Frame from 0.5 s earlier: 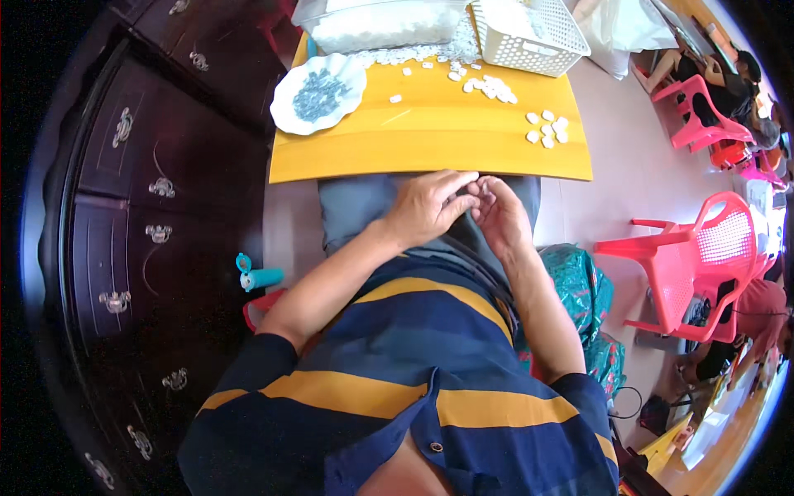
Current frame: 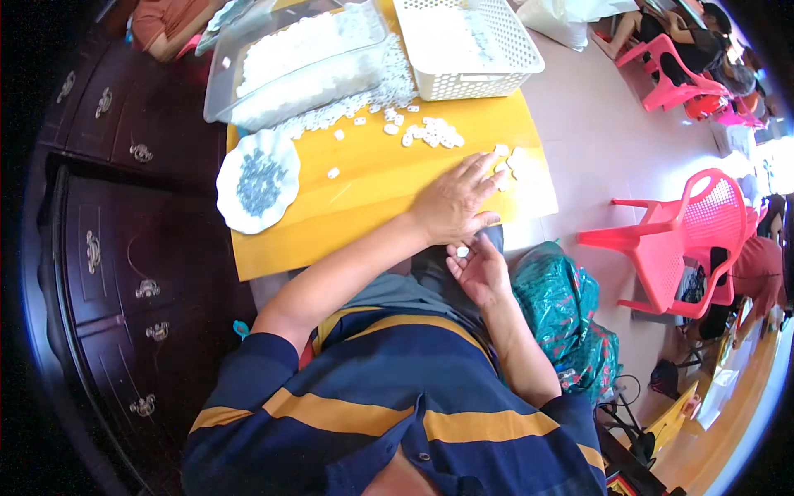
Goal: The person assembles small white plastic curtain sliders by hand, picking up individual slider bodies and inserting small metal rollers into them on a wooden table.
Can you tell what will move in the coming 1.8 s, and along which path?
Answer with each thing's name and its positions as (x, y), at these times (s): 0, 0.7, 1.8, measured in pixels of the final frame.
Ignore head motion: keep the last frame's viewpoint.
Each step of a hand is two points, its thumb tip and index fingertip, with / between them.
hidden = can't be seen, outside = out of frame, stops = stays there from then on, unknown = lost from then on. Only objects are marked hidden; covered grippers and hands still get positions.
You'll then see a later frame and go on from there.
left hand: (496, 217)/(506, 173) (506, 224)/(517, 206) (516, 263)/(530, 250)
right hand: (481, 234)/(461, 235) (508, 218)/(488, 206) (500, 234)/(486, 228)

